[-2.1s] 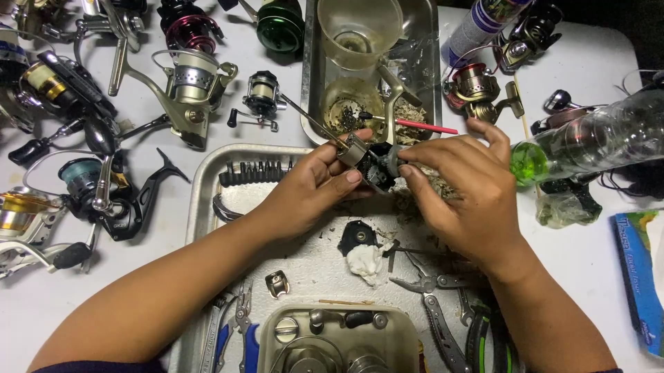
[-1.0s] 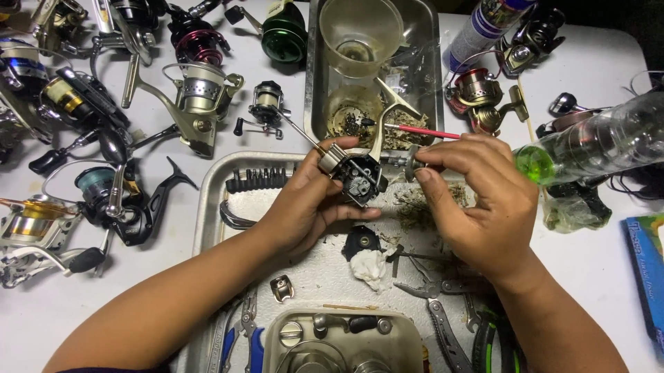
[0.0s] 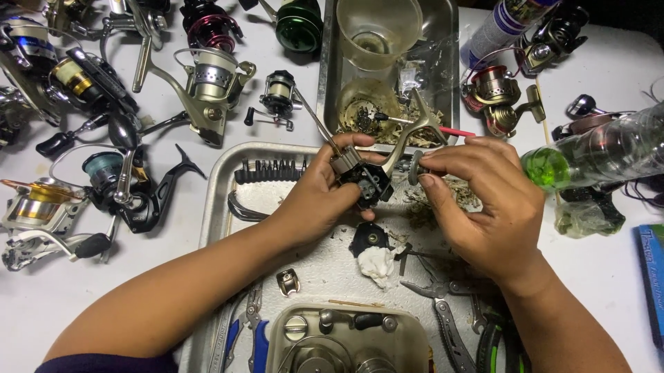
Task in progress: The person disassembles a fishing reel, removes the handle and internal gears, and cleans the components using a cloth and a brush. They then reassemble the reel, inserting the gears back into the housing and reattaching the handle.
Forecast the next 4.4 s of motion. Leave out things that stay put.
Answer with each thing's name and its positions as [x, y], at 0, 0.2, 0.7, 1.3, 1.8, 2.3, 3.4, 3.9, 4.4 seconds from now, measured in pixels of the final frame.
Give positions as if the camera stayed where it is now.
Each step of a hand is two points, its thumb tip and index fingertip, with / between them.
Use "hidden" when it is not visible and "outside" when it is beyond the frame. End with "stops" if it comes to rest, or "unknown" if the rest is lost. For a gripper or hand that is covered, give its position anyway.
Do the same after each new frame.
open fishing reel body with shaft and silver foot: [368, 179] [369, 181] [379, 176] [382, 176] [384, 175] [388, 178] [389, 186] [388, 186] [373, 170]
grey round drive gear: [414, 168] [410, 172] [391, 180] [396, 180] [397, 180] [393, 184] [400, 186] [400, 187] [453, 181]
left hand: [365, 194]/[371, 146] [366, 193]/[373, 146] [378, 204]/[383, 134] [383, 204]/[382, 131] [383, 204]/[382, 140] [386, 206]/[392, 143] [379, 199]/[372, 149] [381, 198]/[388, 151] [360, 183]/[370, 130]
right hand: [424, 178]/[426, 167] [419, 181]/[420, 170] [402, 187]/[400, 178] [407, 183]/[404, 175] [407, 183]/[405, 178] [405, 184]/[403, 180] [414, 186]/[408, 177] [410, 185]/[408, 179] [468, 192]/[459, 174]

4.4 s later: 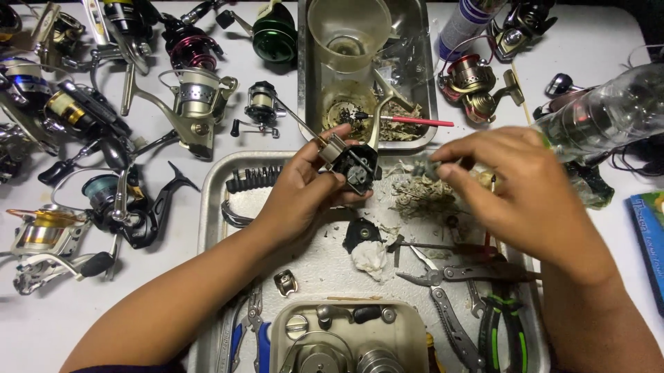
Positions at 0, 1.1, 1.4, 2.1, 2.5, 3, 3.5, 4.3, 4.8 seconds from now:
open fishing reel body with shaft and silver foot: [355, 166] [349, 156] [348, 155] [340, 155] [335, 160] [332, 159] [336, 160] [349, 172] [368, 190]
grey round drive gear: [430, 168] [398, 189] [395, 193] [399, 192] [411, 183] [412, 194] [408, 209] [390, 224] [390, 224]
left hand: [343, 179]/[348, 128] [338, 171]/[339, 133] [340, 173]/[340, 133] [301, 138]/[327, 132] [302, 140]/[319, 141] [297, 140]/[314, 144] [292, 141]/[322, 145] [339, 174]/[350, 156] [354, 206]/[362, 170]
right hand: [444, 177]/[436, 161] [407, 195]/[405, 185] [405, 200]/[402, 188] [408, 199]/[405, 186] [421, 187]/[420, 178] [422, 199]/[418, 188] [415, 220]/[415, 209] [410, 205]/[411, 187] [403, 207]/[406, 174]

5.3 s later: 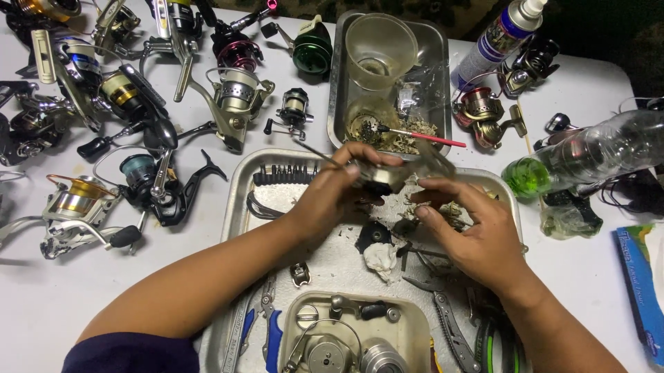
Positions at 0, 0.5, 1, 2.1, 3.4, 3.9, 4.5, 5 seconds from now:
open fishing reel body with shaft and silver foot: [380, 177] [371, 171] [372, 174] [374, 172] [377, 170] [376, 165] stops
left hand: [356, 173]/[377, 166] [337, 152]/[364, 149] [349, 166]/[372, 160] [350, 165]/[366, 150] [363, 179]/[376, 152] [358, 170]/[371, 150] [354, 167]/[366, 145] [355, 167]/[365, 144]
right hand: [424, 207]/[423, 185] [416, 202]/[418, 183] [422, 200]/[424, 183] [421, 193]/[419, 183] [395, 169]/[398, 168] [470, 181]/[477, 200] [409, 234]/[410, 220] [424, 224]/[425, 216]

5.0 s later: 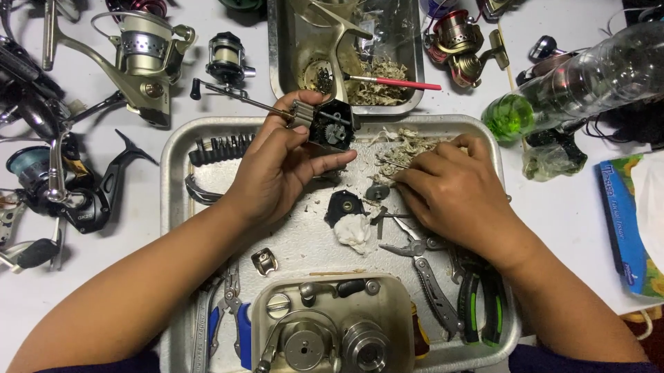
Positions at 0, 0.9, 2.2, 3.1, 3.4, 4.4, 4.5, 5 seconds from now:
open fishing reel body with shaft and silver foot: [330, 124] [329, 125] [338, 141] [331, 136] [320, 131] [253, 199] [259, 199] [264, 200]
grey round drive gear: [378, 192] [389, 191] [376, 191] [387, 177] [404, 173] [416, 183] [417, 183] [422, 175]
left hand: [307, 132]/[316, 101] [308, 131]/[318, 99] [352, 181]/[336, 119] [346, 175]/[325, 111] [337, 171]/[312, 102] [265, 221]/[260, 169] [266, 221]/[260, 169] [253, 217]/[205, 152]
right hand: [398, 187]/[398, 177] [393, 198]/[390, 179] [386, 196]/[378, 186] [398, 188]/[392, 178] [410, 180]/[408, 164] [420, 192]/[426, 172] [420, 196]/[426, 172] [430, 186]/[428, 157]

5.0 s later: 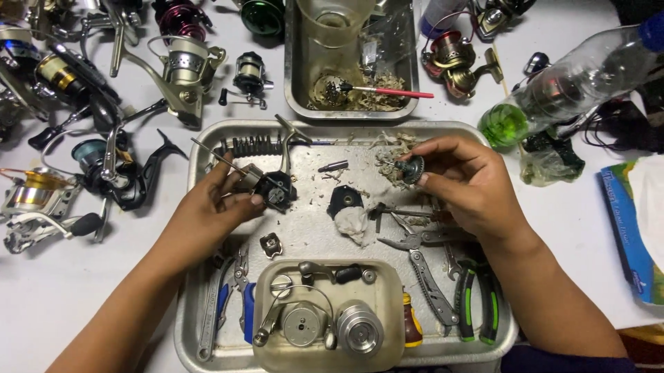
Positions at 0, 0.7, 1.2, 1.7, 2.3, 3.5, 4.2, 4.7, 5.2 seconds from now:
open fishing reel body with shaft and silver foot: [272, 188] [271, 171] stops
grey round drive gear: [412, 169] [423, 161] [420, 167] [414, 171] [397, 182] [380, 202] [387, 192] [385, 190] [384, 187]
left hand: [262, 201]/[226, 149] [256, 234]/[222, 164] [408, 188]/[404, 170] [394, 172]/[393, 164] [369, 174]/[379, 155] [368, 209]/[375, 200] [362, 154]/[366, 135] [384, 208]/[393, 128] [383, 201]/[388, 123]
right hand: [419, 179]/[416, 153] [431, 171]/[428, 142] [429, 178]/[423, 150] [418, 181]/[420, 155] [400, 193]/[403, 174] [390, 216]/[407, 182] [393, 204]/[411, 184] [391, 204]/[413, 191] [394, 199]/[400, 188]

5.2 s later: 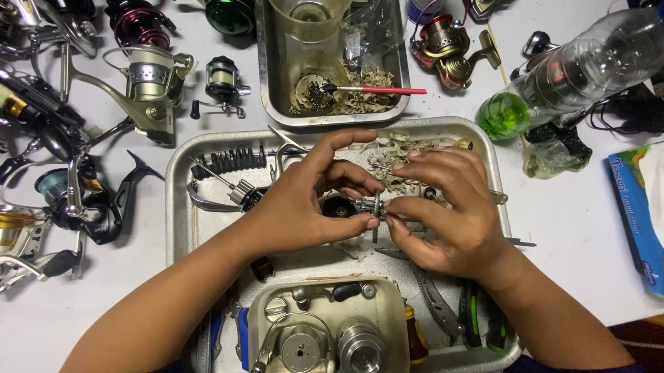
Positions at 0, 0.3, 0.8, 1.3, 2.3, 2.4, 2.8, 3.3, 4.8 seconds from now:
open fishing reel body with shaft and silver foot: [252, 196] [252, 196] [252, 196] [252, 196] [262, 205] [262, 206] [269, 202] [376, 174] [391, 155]
grey round drive gear: [376, 206] [375, 205] [377, 203] [376, 207] [393, 200] [394, 199] [396, 196] [415, 179] [415, 183]
left hand: [375, 226]/[375, 135] [375, 227]/[374, 136] [376, 226]/[374, 135] [376, 228]/[377, 137] [256, 233]/[261, 179] [257, 231]/[263, 181] [265, 226]/[266, 179] [366, 200]/[364, 145] [275, 109]/[387, 121]
right hand: [388, 217]/[393, 205] [388, 221]/[391, 215] [386, 210]/[394, 198] [376, 220]/[384, 196] [384, 213]/[395, 189] [384, 211]/[394, 187] [387, 210]/[396, 185] [415, 198]/[409, 161] [416, 202]/[415, 165]

